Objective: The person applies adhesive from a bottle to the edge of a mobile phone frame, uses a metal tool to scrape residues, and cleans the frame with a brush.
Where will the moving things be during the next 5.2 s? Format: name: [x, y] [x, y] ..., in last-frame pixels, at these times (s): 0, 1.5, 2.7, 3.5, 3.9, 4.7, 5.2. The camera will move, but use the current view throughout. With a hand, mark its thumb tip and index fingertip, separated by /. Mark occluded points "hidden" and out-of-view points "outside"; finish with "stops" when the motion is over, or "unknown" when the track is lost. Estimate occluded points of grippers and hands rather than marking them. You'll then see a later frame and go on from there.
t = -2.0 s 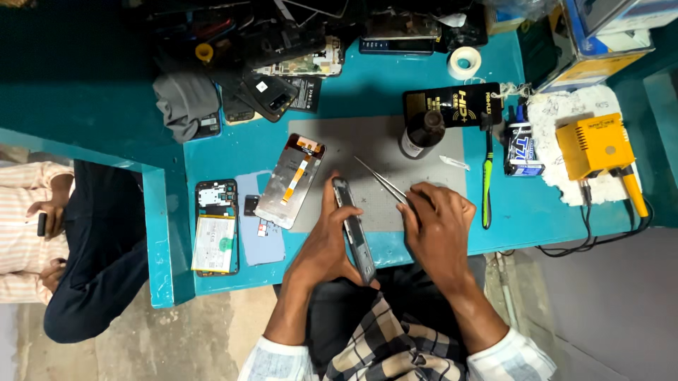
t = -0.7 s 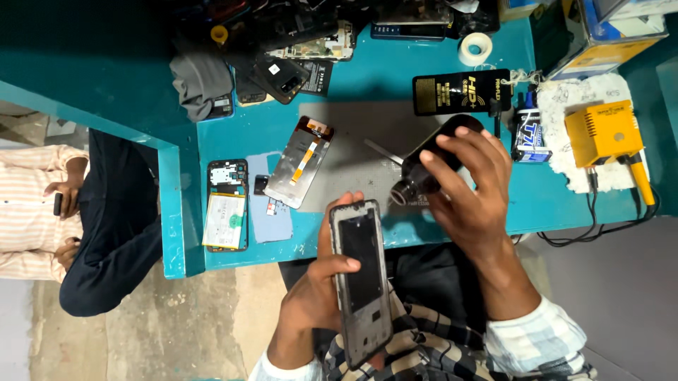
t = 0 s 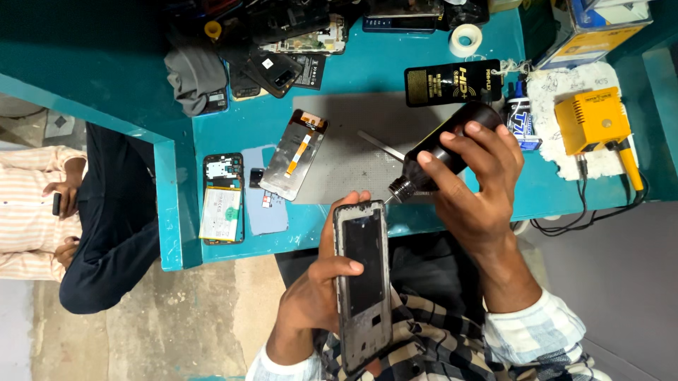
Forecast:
grey and black phone frame: [362, 284] [361, 268] [361, 267] [363, 264] [361, 262] [349, 204] [350, 204]
dark brown bottle: [445, 151] [431, 167] [431, 174] [437, 175] [433, 179] [430, 125] [430, 125]
metal tweezers: [392, 152] [392, 152] [392, 152] [392, 152] [392, 152] [392, 152] [413, 162]
left hand: [378, 349]/[353, 265] [385, 327]/[356, 250] [382, 337]/[361, 250] [386, 324]/[366, 248] [386, 318]/[366, 243] [374, 257]/[345, 182] [372, 260]/[345, 181]
right hand: [440, 168]/[423, 159] [425, 187]/[424, 159] [430, 194]/[409, 182] [429, 190]/[412, 186] [429, 193]/[410, 189] [431, 150]/[471, 119] [415, 184]/[426, 172]

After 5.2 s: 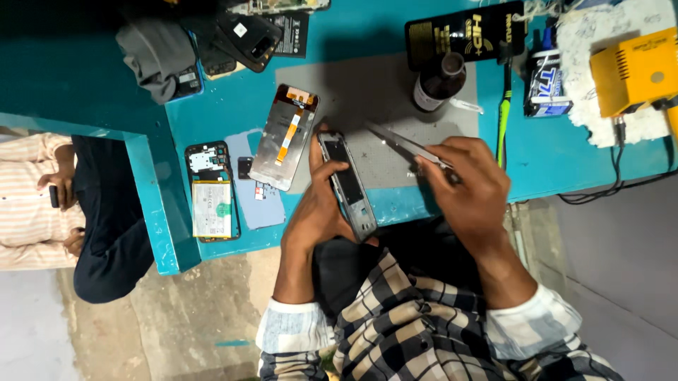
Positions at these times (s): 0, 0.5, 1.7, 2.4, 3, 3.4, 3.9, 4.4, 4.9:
metal tweezers: [411, 148] [402, 145] [411, 164] [398, 186] [398, 188] [393, 188] [383, 205] [384, 200] [386, 200]
right hand: [418, 160]/[432, 146] [386, 155]/[392, 133] [386, 164]/[392, 145] [378, 184]/[377, 165] [376, 189]/[375, 169] [373, 189]/[373, 168] [365, 201]/[365, 176] [364, 200]/[368, 171] [363, 199]/[367, 168]

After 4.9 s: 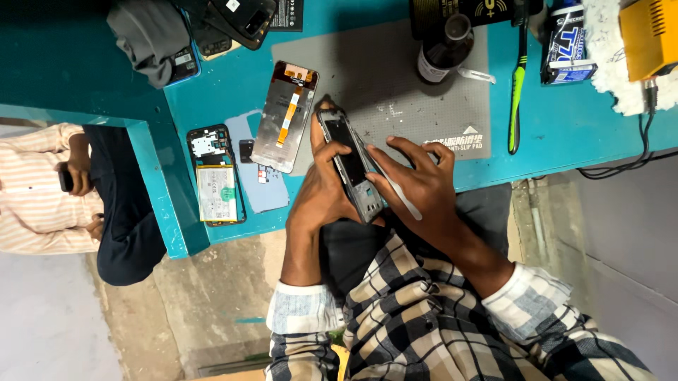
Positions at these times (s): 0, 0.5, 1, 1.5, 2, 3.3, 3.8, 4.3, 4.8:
grey and black phone frame: [351, 165] [350, 166] [351, 166] [348, 163] [341, 164] stops
metal tweezers: [389, 180] [384, 175] [380, 166] [377, 154] [376, 152] [371, 124] [376, 146] [369, 134] [377, 156]
left hand: [379, 220]/[341, 150] [377, 222]/[340, 151] [377, 221]/[341, 149] [377, 218]/[343, 140] [372, 222]/[335, 143] [366, 218]/[323, 140] stops
right hand: [368, 179]/[371, 147] [371, 175]/[368, 143] [367, 161]/[365, 131] [366, 154]/[361, 126] [363, 152]/[358, 125] [359, 127]/[354, 110] [364, 149]/[357, 130] [359, 138]/[353, 114] [363, 153]/[357, 133]

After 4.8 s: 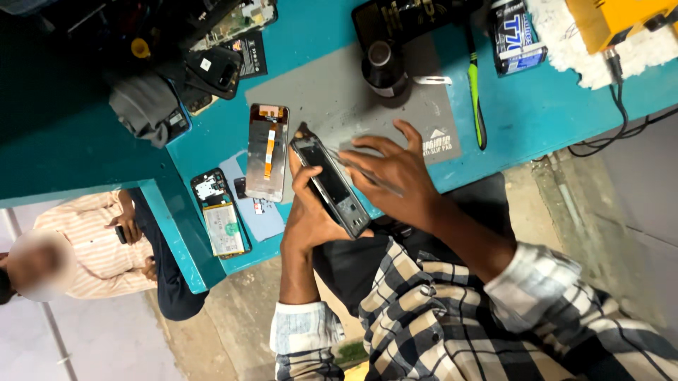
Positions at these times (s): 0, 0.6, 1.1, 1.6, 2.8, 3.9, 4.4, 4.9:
metal tweezers: [364, 174] [363, 174] [359, 176] [366, 177] [354, 156] [350, 160] [350, 161] [356, 161]
right hand: [351, 174]/[341, 156] [350, 177]/[340, 151] [349, 178]/[336, 150] [354, 178]/[344, 156] [338, 157]/[332, 134] [338, 161]/[333, 135] stops

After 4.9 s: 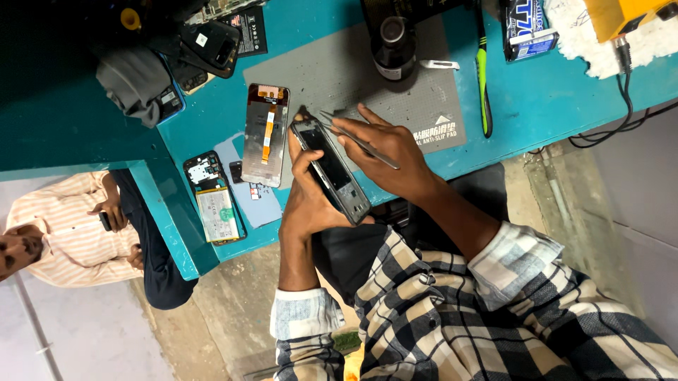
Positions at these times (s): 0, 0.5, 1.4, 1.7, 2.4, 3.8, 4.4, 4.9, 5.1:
grey and black phone frame: [331, 171] [328, 169] [320, 176] [325, 214] [351, 272] [354, 289] [344, 275] [329, 293] [332, 297]
metal tweezers: [360, 142] [365, 142] [340, 136] stops
green and black toothbrush: [482, 64] [482, 64] [475, 51] [494, 53] [436, 199] [397, 228] [379, 196] [394, 200] [382, 193]
left hand: [372, 221]/[315, 152] [369, 220]/[314, 152] [363, 230]/[293, 155] [376, 271]/[296, 195] [392, 339]/[327, 286] [396, 368]/[323, 294] [379, 350]/[313, 273] [372, 368]/[298, 284] [371, 374]/[298, 289]
right hand: [343, 145]/[338, 120] [346, 140]/[340, 123] [460, 71]/[478, 45] [496, 73]/[503, 41] [423, 218]/[412, 181] [387, 231]/[377, 196] [382, 215]/[366, 185] [384, 204]/[362, 185] [376, 192]/[351, 181]

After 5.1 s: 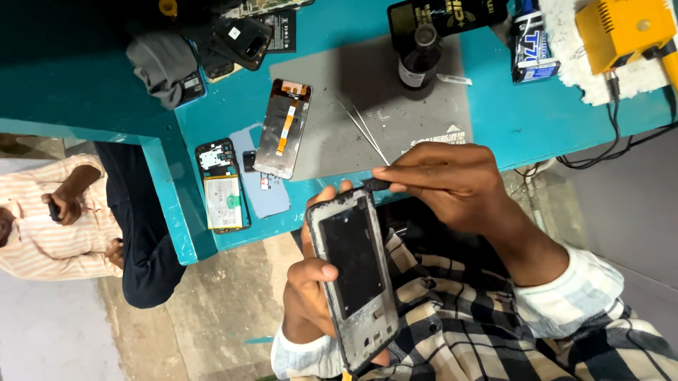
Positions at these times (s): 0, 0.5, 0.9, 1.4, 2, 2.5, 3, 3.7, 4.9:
grey and black phone frame: [353, 278] [347, 270] [345, 271] [335, 270] [320, 274] [335, 284] [331, 302] [331, 287] [338, 288]
green and black toothbrush: [403, 186] [400, 191] [409, 196] [397, 224] [424, 235] [413, 249] [429, 265] [425, 246] [410, 233]
left hand: [384, 360]/[326, 264] [381, 351]/[321, 258] [380, 352]/[318, 262] [363, 325]/[310, 276] [274, 270]/[278, 181] [305, 316]/[280, 214] [295, 331]/[267, 231] [297, 304]/[268, 214] [322, 324]/[272, 228]
right hand: [395, 187]/[379, 171] [395, 199]/[377, 184] [399, 202]/[386, 181] [394, 228]/[374, 210] [402, 270]/[381, 260] [384, 261]/[373, 219] [377, 276]/[371, 250] [373, 254]/[371, 233] [374, 249]/[366, 235]

